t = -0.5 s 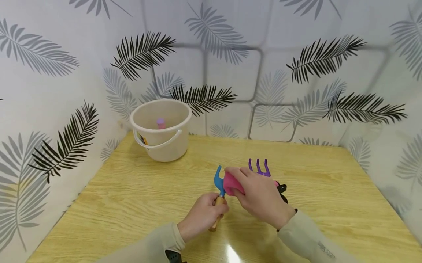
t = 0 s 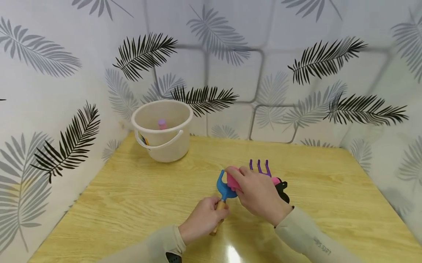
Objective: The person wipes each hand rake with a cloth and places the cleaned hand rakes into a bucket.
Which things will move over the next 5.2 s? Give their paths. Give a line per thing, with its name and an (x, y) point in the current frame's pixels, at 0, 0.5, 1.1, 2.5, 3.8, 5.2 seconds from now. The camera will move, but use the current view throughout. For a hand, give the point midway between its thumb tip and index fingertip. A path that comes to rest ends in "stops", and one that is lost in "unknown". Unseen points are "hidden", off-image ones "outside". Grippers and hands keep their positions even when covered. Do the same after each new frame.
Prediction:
blue hand rake with wooden handle: (225, 197) (225, 197) (227, 198) (220, 200) (218, 189) (224, 193)
pink cloth with black trim: (241, 180) (239, 174) (237, 172) (234, 179) (234, 181) (240, 171)
left hand: (229, 205) (229, 204) (229, 206) (228, 205) (226, 191) (228, 200)
right hand: (231, 175) (228, 168) (225, 167) (220, 180) (225, 171) (230, 166)

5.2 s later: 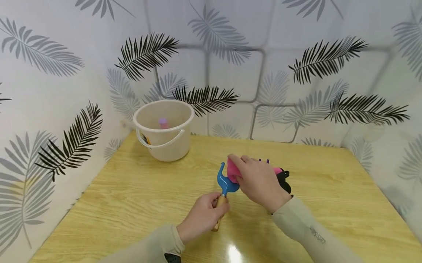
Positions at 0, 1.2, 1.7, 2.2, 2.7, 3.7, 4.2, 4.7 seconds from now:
blue hand rake with wooden handle: (225, 192) (229, 195) (224, 198) (222, 200) (224, 199) (221, 189) stops
pink cloth with black trim: (241, 170) (241, 168) (235, 172) (235, 175) (236, 180) (239, 176) (246, 165) (241, 169)
right hand: (231, 165) (223, 164) (217, 173) (218, 174) (223, 177) (230, 169) (237, 159) (231, 164)

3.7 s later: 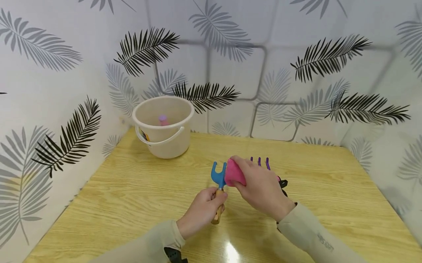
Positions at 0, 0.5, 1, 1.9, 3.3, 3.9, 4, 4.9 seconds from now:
blue hand rake with wooden handle: (221, 187) (222, 188) (222, 189) (223, 193) (225, 195) (226, 194) (224, 195) (227, 200)
pink cloth with black trim: (239, 174) (246, 163) (241, 167) (236, 171) (238, 168) (236, 173) (234, 176) (239, 174)
left hand: (226, 191) (226, 193) (228, 195) (228, 199) (228, 203) (228, 202) (227, 202) (233, 202)
right hand: (230, 168) (237, 157) (231, 162) (224, 164) (223, 167) (219, 174) stops

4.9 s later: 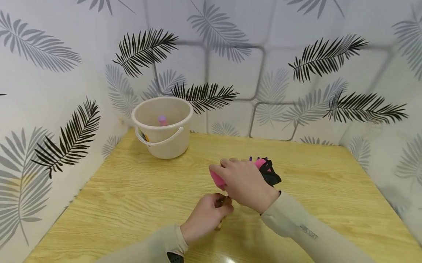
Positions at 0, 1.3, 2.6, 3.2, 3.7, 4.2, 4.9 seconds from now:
blue hand rake with wooden handle: (226, 199) (219, 186) (224, 193) (225, 194) (225, 194) (224, 195) (219, 200)
pink cloth with black trim: (237, 174) (240, 167) (239, 165) (236, 169) (238, 165) (233, 177) (232, 174)
left hand: (232, 201) (224, 190) (227, 200) (227, 201) stops
right hand: (220, 175) (232, 159) (226, 162) (222, 165) (220, 162) (218, 175) (214, 175)

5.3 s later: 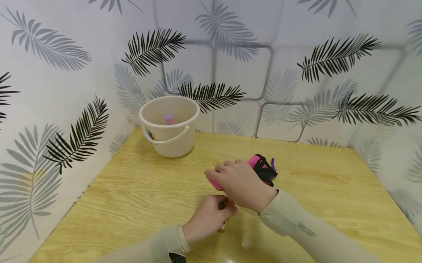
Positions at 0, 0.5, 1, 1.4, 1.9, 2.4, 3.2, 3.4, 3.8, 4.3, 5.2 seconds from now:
blue hand rake with wooden handle: (226, 202) (232, 194) (231, 193) (226, 188) (225, 185) (222, 185) (225, 187) (226, 188) (228, 191) (229, 194) (235, 196)
pink cloth with black trim: (236, 173) (249, 164) (244, 172) (239, 177) (239, 176) (235, 176) (239, 175) (241, 169) (243, 170) (238, 180) (243, 169)
left hand: (235, 202) (234, 201) (234, 197) (231, 192) (230, 189) (229, 188) (229, 193) (230, 194) (231, 198) (233, 198) (234, 204)
right hand: (221, 174) (229, 164) (229, 169) (232, 169) (232, 168) (230, 169) (231, 166) (233, 162) (233, 166) (229, 174) (230, 165)

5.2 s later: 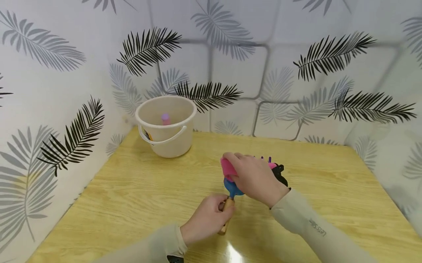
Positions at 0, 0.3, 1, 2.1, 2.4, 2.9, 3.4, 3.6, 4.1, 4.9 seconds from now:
blue hand rake with wooden handle: (232, 195) (232, 197) (234, 198) (226, 197) (225, 200) (229, 198) (223, 192) (224, 188) (223, 187) (221, 184)
pink cloth with black trim: (240, 168) (243, 164) (246, 163) (237, 179) (236, 172) (237, 177) (237, 181) (241, 175) (241, 175) (251, 167)
left hand: (232, 203) (231, 205) (234, 207) (231, 202) (231, 204) (233, 201) (230, 194) (229, 193) (228, 191) (225, 186)
right hand: (227, 165) (228, 162) (234, 159) (223, 177) (219, 171) (225, 176) (226, 174) (233, 170) (233, 170) (243, 160)

